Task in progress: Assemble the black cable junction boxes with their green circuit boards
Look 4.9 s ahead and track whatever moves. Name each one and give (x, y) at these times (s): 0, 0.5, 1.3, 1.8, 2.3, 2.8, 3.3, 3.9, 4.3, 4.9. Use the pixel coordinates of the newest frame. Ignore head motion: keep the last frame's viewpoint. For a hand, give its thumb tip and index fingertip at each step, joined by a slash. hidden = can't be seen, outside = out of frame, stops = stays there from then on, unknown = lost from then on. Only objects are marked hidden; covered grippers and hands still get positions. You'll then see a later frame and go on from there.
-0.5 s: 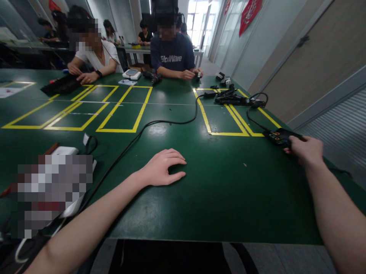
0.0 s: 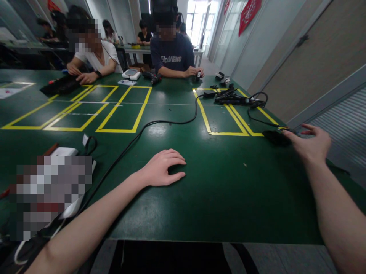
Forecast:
green circuit board with attached black power cable: (286, 131) (274, 135) (190, 170) (188, 169) (185, 161) (185, 159) (187, 155) (185, 154) stops
black junction box cover: hidden hidden (188, 160) (185, 149) (182, 148) stops
black junction box base: (276, 138) (261, 136) (189, 186) (188, 184) (187, 180) (187, 179) (187, 179) (186, 168) stops
left hand: (185, 174)/(187, 168) (185, 174)/(187, 168) (188, 183)/(187, 162) (180, 164)/(184, 152) (178, 158)/(177, 151) (177, 157)/(178, 149) (180, 171)/(181, 150) (180, 162)/(180, 148) (174, 153)/(173, 155) (171, 148)/(159, 159)
right hand: (284, 131)/(298, 128) (262, 137)/(271, 136) (190, 176)/(184, 165) (194, 167)/(189, 158) (190, 188)/(189, 179) (198, 160)/(198, 161) (200, 157)/(195, 155) (199, 155)/(192, 153) (198, 153)/(200, 155) (202, 149)/(216, 161)

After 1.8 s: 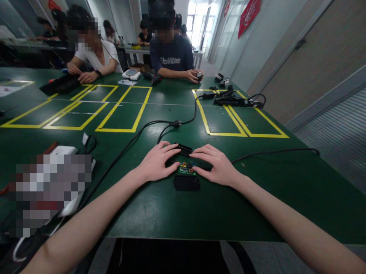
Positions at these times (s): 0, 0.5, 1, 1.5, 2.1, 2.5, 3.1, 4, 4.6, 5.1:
green circuit board with attached black power cable: (186, 169) (184, 160) (184, 159) (186, 155) (184, 154) (184, 154) (183, 156) (184, 163) stops
black junction box base: (187, 183) (185, 179) (185, 179) (185, 178) (185, 168) stops
left hand: (179, 163)/(183, 152) (177, 157)/(176, 151) (176, 157)/(178, 149) (179, 170)/(180, 150) (179, 162)/(179, 148) (173, 152)/(172, 155) (170, 148)/(158, 158) (171, 157)/(164, 162) (169, 163)/(168, 166) (171, 164)/(174, 164)
right hand: (193, 166)/(188, 158) (189, 188)/(187, 179) (197, 160)/(196, 161) (199, 157)/(194, 155) (197, 155)/(191, 153) (197, 153)/(198, 155) (201, 149)/(214, 161) (200, 154)/(212, 165) (200, 159)/(195, 160) (197, 170)/(198, 166)

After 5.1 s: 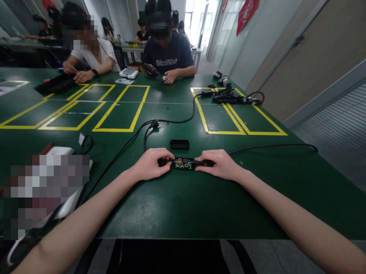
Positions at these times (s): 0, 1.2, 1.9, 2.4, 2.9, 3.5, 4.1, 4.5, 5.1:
black junction box cover: (180, 145) (180, 145) (180, 145) (182, 149) (184, 152) (184, 153) (184, 158) stops
left hand: (169, 163)/(173, 163) (172, 159)/(172, 162) (169, 154)/(174, 145) (171, 155)/(177, 153) (171, 153)/(177, 151) (171, 153)/(174, 152) (168, 161)/(176, 157) (175, 166)/(180, 159) (174, 163)/(178, 158)
right hand: (195, 169)/(197, 165) (195, 164)/(198, 164) (195, 151)/(192, 150) (195, 154)/(192, 156) (195, 155)/(196, 153) (195, 156)/(191, 152) (194, 163)/(188, 161) (192, 168)/(184, 159) (191, 164)/(184, 155)

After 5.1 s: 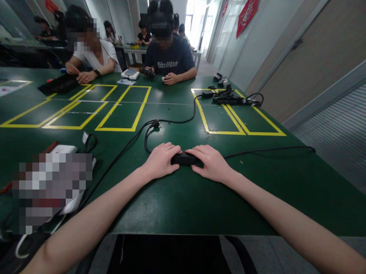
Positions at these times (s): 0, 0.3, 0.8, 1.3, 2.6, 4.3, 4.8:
black junction box cover: (184, 158) (185, 158) (186, 162) (187, 160) (276, 127) hidden hidden
black junction box base: (184, 164) (185, 163) (186, 166) (187, 164) (275, 131) hidden hidden
left hand: (175, 163)/(179, 157) (179, 162)/(179, 158) (184, 167)/(180, 161) (187, 167)/(186, 154) (184, 165)/(186, 161) (183, 166)/(184, 165) (183, 167)/(184, 165)
right hand: (191, 163)/(185, 154) (189, 164)/(185, 157) (189, 169)/(186, 161) (191, 166)/(186, 157) (269, 128)/(282, 131) unknown

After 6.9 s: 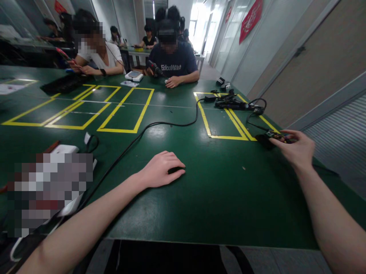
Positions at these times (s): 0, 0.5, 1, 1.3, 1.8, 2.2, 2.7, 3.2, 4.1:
green circuit board with attached black power cable: (280, 136) (270, 138) (260, 139) (211, 157) (198, 178) (198, 173) (189, 165) (190, 168) (184, 159)
black junction box cover: hidden hidden hidden (210, 146) (194, 162) (192, 158) (186, 153) stops
black junction box base: (265, 142) (257, 142) (250, 142) (209, 166) (199, 191) (199, 188) (190, 183) (188, 183) (186, 175)
left hand: (184, 172)/(185, 171) (184, 171)/(185, 171) (184, 172)/(185, 171) (185, 173)/(188, 169) (191, 187)/(192, 175) (189, 184)/(190, 170) (179, 182)/(185, 163) (178, 177)/(185, 164) (174, 159)/(175, 158)

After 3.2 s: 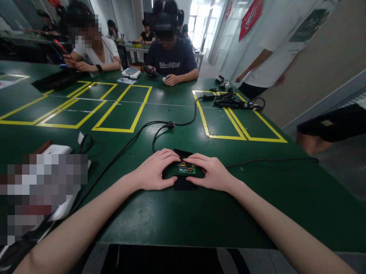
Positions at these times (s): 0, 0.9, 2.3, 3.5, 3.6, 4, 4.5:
green circuit board with attached black power cable: (187, 169) (182, 160) (182, 168) stops
black junction box base: (185, 184) (183, 175) stops
left hand: (175, 178)/(182, 165) (171, 160)/(172, 158) (171, 167)/(171, 167) (173, 167)/(172, 171) (173, 167)/(172, 170) (173, 167)/(171, 171) (174, 170)/(171, 173)
right hand: (187, 177)/(181, 162) (196, 159)/(193, 156) (197, 164)/(196, 167) (194, 172)/(196, 172) (196, 169)/(196, 172) (196, 169)/(196, 172) (196, 175)/(199, 176)

